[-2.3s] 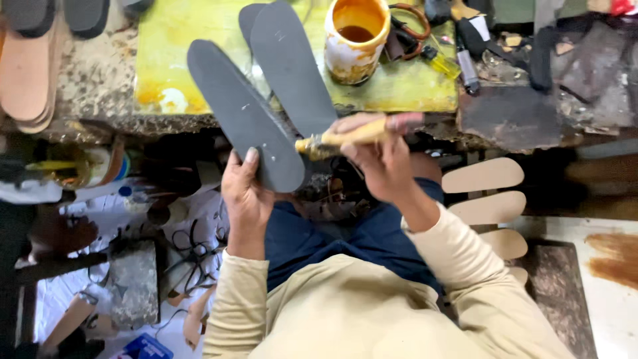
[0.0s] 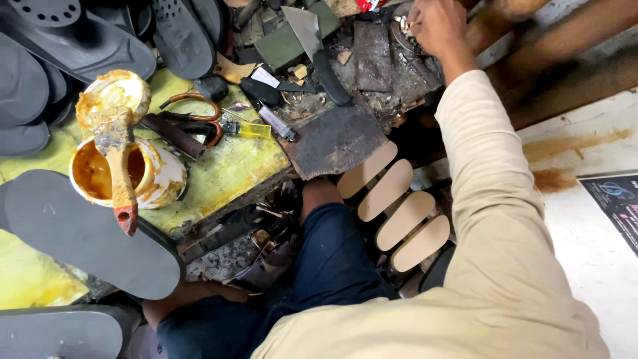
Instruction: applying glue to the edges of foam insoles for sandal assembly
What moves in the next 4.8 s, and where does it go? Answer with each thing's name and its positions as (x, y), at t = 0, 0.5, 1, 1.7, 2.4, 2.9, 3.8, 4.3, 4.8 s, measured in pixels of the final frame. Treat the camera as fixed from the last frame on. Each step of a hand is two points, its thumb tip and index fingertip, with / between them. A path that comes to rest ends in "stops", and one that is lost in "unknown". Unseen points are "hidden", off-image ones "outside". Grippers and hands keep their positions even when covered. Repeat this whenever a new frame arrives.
dark grey foam insole: hidden hidden outside outside (50, 355) (69, 337) (33, 230) outside (49, 358)
wooden glue brush with red tip: (119, 170) (119, 170) (119, 170) (119, 170) (119, 170) (108, 133) (197, 117) (340, 144) (179, 189)
right hand: (416, 26)/(410, 22) (405, 23)/(406, 20) (440, 3)/outside (447, 13)/outside (128, 157)/(103, 166) (118, 132)/(106, 120) (204, 95)/(180, 84) (323, 155)/(322, 136) (167, 205)/(157, 186)

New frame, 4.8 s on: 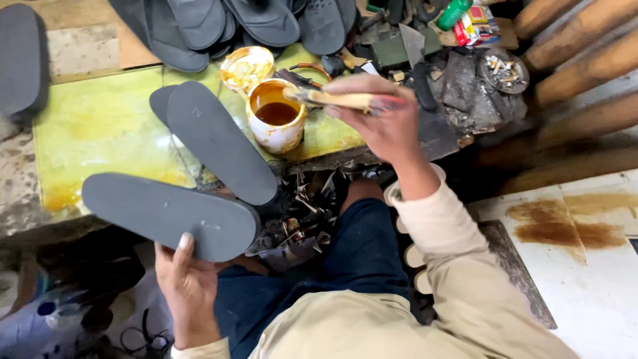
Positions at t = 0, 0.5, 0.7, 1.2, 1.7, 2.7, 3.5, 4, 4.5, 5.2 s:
dark grey foam insole: (171, 215) (168, 193) (176, 187) (180, 191) (177, 188) (147, 196) (227, 234) (220, 221) (239, 228) (229, 225)
wooden glue brush with red tip: (344, 100) (309, 97) (334, 108) (299, 227) (294, 167) (323, 156) (240, 160) (270, 84) (266, 118) (260, 125)
left hand: (188, 236)/(164, 213) (180, 218)/(166, 198) (184, 218)/(177, 193) (188, 216)/(178, 202) (184, 210)/(175, 199) (167, 208)/(152, 198) (223, 262)/(205, 228) (212, 238)/(210, 216) (228, 250)/(226, 223) (219, 236)/(223, 216)
right hand: (328, 110)/(329, 95) (307, 101)/(295, 92) (329, 127)/(319, 119) (290, 226)/(288, 209) (281, 175)/(278, 164) (313, 163)/(320, 145) (246, 176)/(238, 149) (269, 96)/(290, 88) (275, 115)/(265, 118) (258, 128)/(251, 118)

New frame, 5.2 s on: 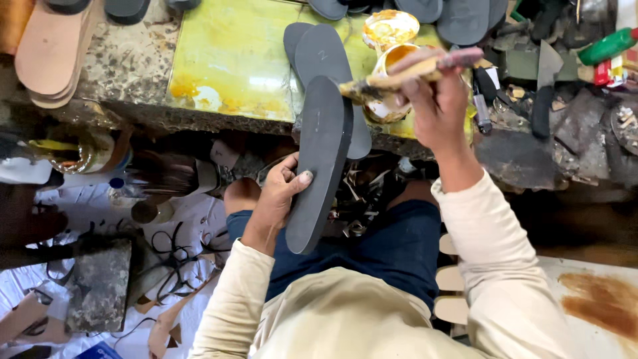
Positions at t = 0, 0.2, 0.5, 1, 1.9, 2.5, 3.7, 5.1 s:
dark grey foam insole: (320, 165) (318, 159) (308, 139) (282, 116) (296, 98) (302, 92) (278, 86) (274, 101)
wooden glue brush with red tip: (409, 76) (385, 169) (371, 230) (410, 168) (454, 104) (443, 100) (421, 71) (416, 114)
left hand: (311, 170)/(315, 155) (311, 161)/(315, 153) (303, 142)/(306, 142) (280, 117)/(281, 125) (292, 116)/(290, 105) (300, 102)/(296, 105) (284, 95)/(268, 92) (282, 105)/(270, 103)
right hand: (407, 77)/(395, 70) (373, 172)/(377, 159) (373, 238)/(359, 217) (399, 167)/(404, 151) (459, 94)/(436, 98) (433, 91)/(420, 84) (432, 68)/(413, 66) (434, 110)/(423, 100)

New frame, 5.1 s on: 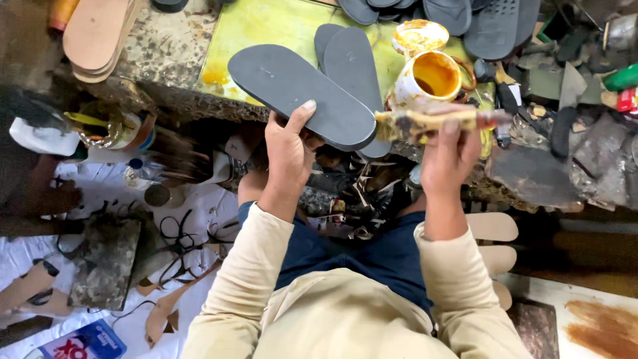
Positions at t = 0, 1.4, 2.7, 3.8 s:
dark grey foam insole: (302, 97) (243, 130) (278, 183) (184, 151)
wooden glue brush with red tip: (439, 122) (354, 91) (439, 72) (439, 72)
left hand: (309, 101)/(297, 99) (211, 184)/(213, 177) (217, 207)/(213, 184) (61, 199)/(69, 179)
right hand: (457, 119)/(447, 108) (349, 80)/(345, 68) (361, 171)/(378, 104) (256, 170)/(259, 149)

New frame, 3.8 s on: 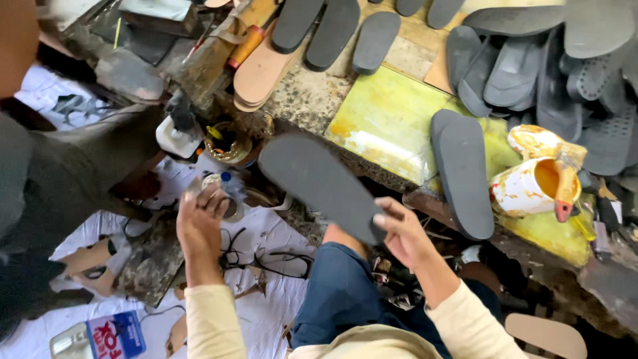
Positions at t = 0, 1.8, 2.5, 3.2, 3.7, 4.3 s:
dark grey foam insole: (322, 187) (414, 76) stops
dark grey foam insole: (468, 177) (468, 177) (468, 177) (401, 206) (411, 222) (394, 221)
right hand: (368, 218)/(370, 200) (387, 178)/(384, 199) (460, 231)/(461, 215) (414, 256)/(427, 218) (437, 271)/(435, 253) (411, 261)/(411, 263)

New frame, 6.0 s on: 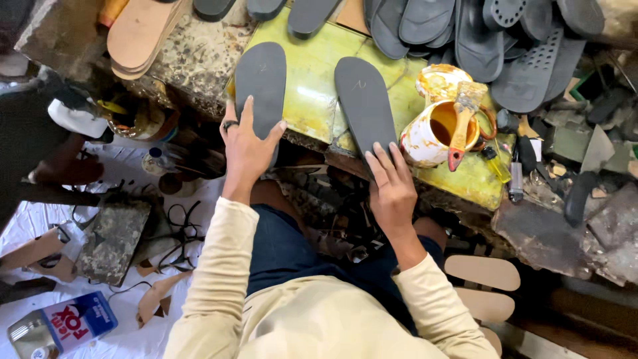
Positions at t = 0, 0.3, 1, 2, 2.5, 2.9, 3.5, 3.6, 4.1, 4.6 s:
dark grey foam insole: (259, 100) (256, 107) (256, 107) (256, 107) (256, 107) (256, 107) (289, 171) (265, 187) (277, 208) (292, 212)
dark grey foam insole: (366, 114) (314, 181) (303, 198) (287, 193) (276, 216) (368, 111) (353, 120) stops
wooden glue brush with red tip: (463, 126) (463, 126) (463, 126) (463, 126) (463, 126) (463, 126) (463, 126) (463, 126) (463, 126) (509, 89)
left hand: (284, 126)/(249, 98) (303, 184)/(280, 140) (300, 197)/(280, 160) (280, 191)/(270, 172) (257, 200)/(235, 164) (224, 172)/(215, 155) (295, 225)/(283, 201) (273, 206)/(256, 188) (267, 199)/(268, 183) (285, 202)/(283, 186)
right hand: (374, 171)/(370, 153) (345, 247)/(352, 221) (323, 176)/(327, 148) (311, 232)/(305, 199) (303, 251)/(299, 232) (367, 191)/(380, 165) (312, 224)/(326, 187) (300, 234)/(307, 198) (506, 127)/(502, 115) (491, 88)/(490, 87)

